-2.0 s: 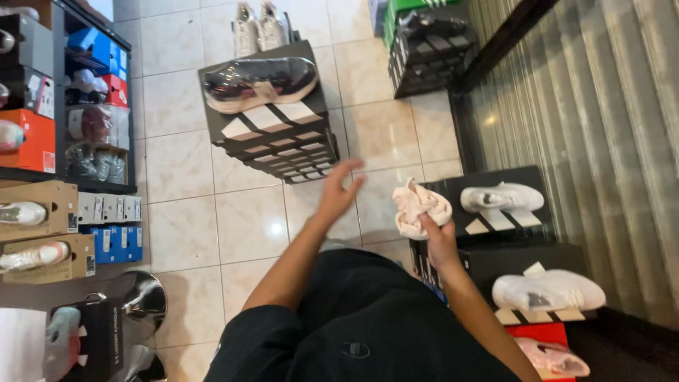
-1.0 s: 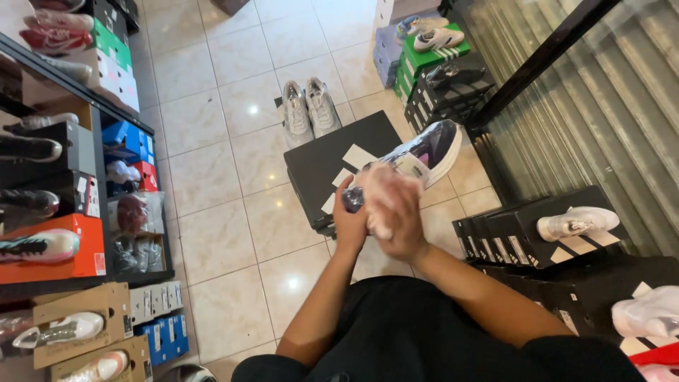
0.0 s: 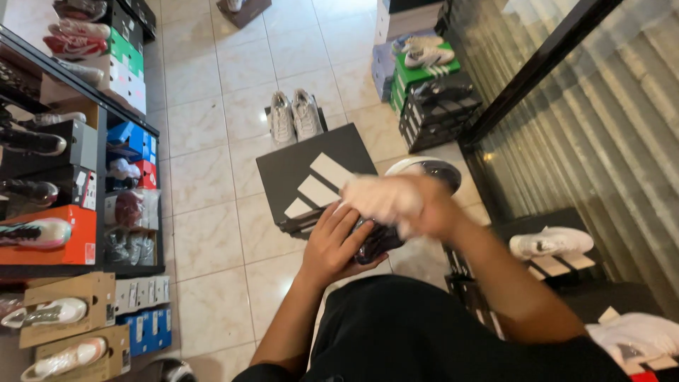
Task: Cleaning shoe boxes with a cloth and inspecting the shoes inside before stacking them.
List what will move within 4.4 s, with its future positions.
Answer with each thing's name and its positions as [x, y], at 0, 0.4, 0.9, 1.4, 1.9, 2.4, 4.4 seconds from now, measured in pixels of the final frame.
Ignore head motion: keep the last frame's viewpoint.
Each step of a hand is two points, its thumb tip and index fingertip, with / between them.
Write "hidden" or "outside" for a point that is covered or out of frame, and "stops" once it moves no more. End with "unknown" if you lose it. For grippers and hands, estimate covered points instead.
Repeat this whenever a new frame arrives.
pale peach cloth: [380, 198] [363, 198] [367, 213] [387, 197] [371, 215] [358, 243] [426, 228]
dark plastic-wrapped sneaker: [414, 196] [420, 194] [409, 175] [425, 174] [409, 160] [393, 161] [405, 206]
left hand: [385, 253]/[375, 220] [384, 251]/[373, 218] [360, 219]/[333, 192] [384, 233]/[354, 196] [348, 203]/[367, 202] [345, 181]/[387, 193] [383, 205]/[393, 188]
right hand: [394, 216]/[384, 187] [367, 223]/[358, 195] [371, 252]/[351, 226] [386, 244]/[374, 211] [380, 239]/[371, 227] [372, 273]/[352, 256] [453, 214]/[441, 192]

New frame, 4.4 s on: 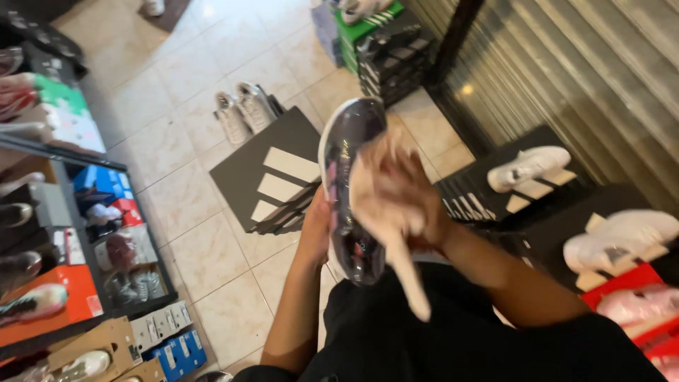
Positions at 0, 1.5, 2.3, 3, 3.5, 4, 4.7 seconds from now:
pale peach cloth: [384, 202] [519, 220] [498, 199] [519, 184] [503, 206] [539, 179] [474, 171]
dark plastic-wrapped sneaker: [352, 189] [497, 165] [505, 148] [507, 150] [507, 153] [518, 140] [524, 140]
left hand: [330, 195]/[341, 171] [514, 177]/[488, 148] [525, 144]/[512, 126] [529, 142]/[513, 127] [525, 146]/[511, 129] [532, 127]/[521, 121] [421, 167]/[422, 157]
right hand: [407, 181]/[390, 162] [539, 226]/[535, 214] [508, 203]/[504, 207] [530, 181]/[528, 187] [512, 208]/[512, 213] [551, 185]/[550, 186] [489, 177]/[494, 158]

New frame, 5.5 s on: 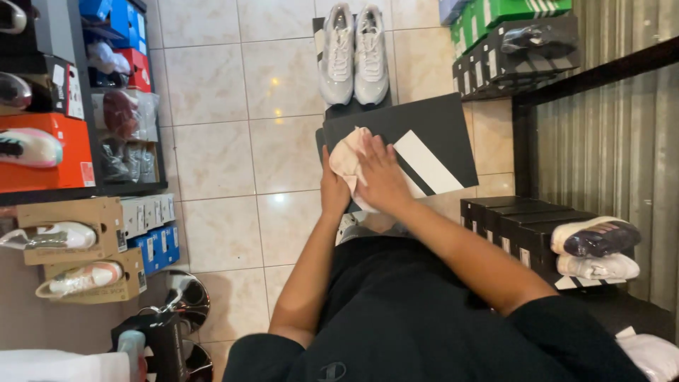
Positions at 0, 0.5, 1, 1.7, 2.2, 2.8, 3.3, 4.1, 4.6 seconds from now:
pale peach cloth: [350, 159] [344, 140] [452, 110] [425, 105] [449, 113] [449, 120] [462, 184] [352, 218] [335, 189]
left hand: [338, 167]/[325, 145] [343, 164]/[328, 151] [341, 163]/[328, 148] [339, 158]/[328, 141] [340, 158]/[328, 141] [344, 156]/[331, 142] [340, 155]/[327, 140] [341, 159]/[326, 143] [339, 203]/[333, 186]
right hand: [364, 180]/[363, 150] [332, 127]/[332, 121] [431, 102]/[432, 101] [395, 130]/[394, 112] [415, 135]/[417, 113] [442, 118]/[460, 87] [465, 173]/[478, 157] [350, 216]/[351, 208] [400, 224]/[395, 194]

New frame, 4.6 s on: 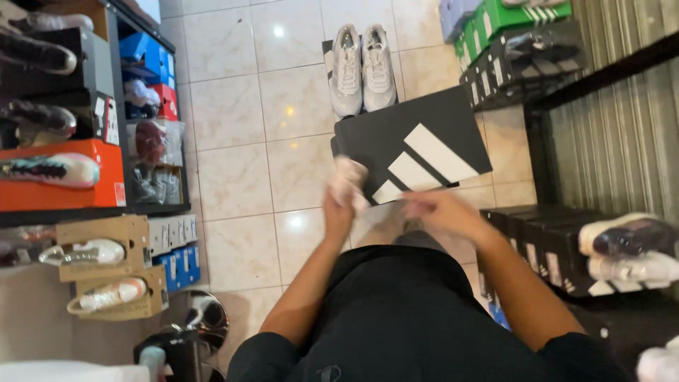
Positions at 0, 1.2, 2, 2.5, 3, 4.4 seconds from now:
pale peach cloth: [348, 183] [331, 129] [356, 68] [341, 45] [348, 47] [285, 191]
black Adidas shoe box: [414, 145] [406, 141] [399, 110] [395, 110] [393, 109] [392, 141]
left hand: [353, 195]/[346, 180] [335, 115]/[319, 117] [390, 70]/[372, 44] [374, 50]/[358, 25] [380, 55]/[374, 24] [288, 158]/[289, 177]
right hand: [414, 211]/[407, 182] [443, 145]/[459, 109] [442, 88]/[454, 65] [444, 98]/[453, 75] [442, 101]/[450, 78] [466, 123]/[469, 110]

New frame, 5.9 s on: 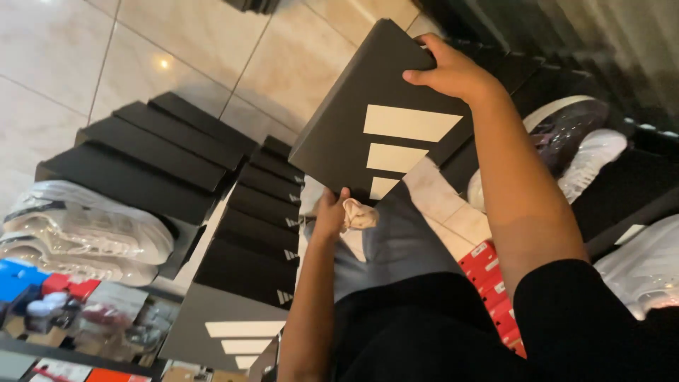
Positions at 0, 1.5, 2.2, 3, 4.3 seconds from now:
pale peach cloth: [359, 215] outside outside outside outside
black Adidas shoe box: [380, 115] outside outside outside outside
left hand: [345, 194]/[344, 191] outside outside outside outside
right hand: [411, 82]/[414, 50] outside outside outside outside

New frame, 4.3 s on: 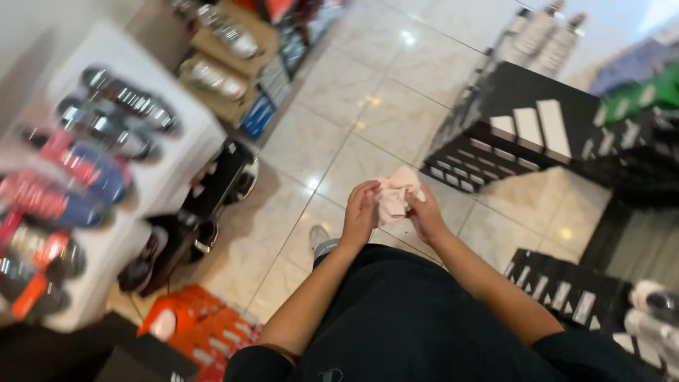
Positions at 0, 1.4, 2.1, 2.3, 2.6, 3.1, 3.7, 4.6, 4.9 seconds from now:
pale peach cloth: [397, 195] [511, 68] [510, 99] [557, 107] [508, 110] [507, 112] [560, 159] [448, 166] [464, 163]
black Adidas shoe box: [527, 119] [505, 150] [498, 146] [502, 140] [506, 131] [509, 127] [511, 129] [519, 132] [517, 129]
left hand: [368, 191]/[378, 184] [493, 82]/[479, 74] [491, 80]/[477, 79] [495, 76]/[481, 75] [496, 66]/[487, 69] [494, 69]/[484, 68] [503, 77]/[486, 72] [501, 85]/[484, 78] [497, 85]/[482, 78]
right hand: [405, 193]/[407, 179] [498, 84]/[508, 68] [515, 92]/[515, 105] [554, 107]/[561, 113] [504, 123]/[498, 108] [501, 127]/[502, 107] [553, 165]/[550, 167] [450, 169]/[452, 166] [491, 175]/[493, 175]

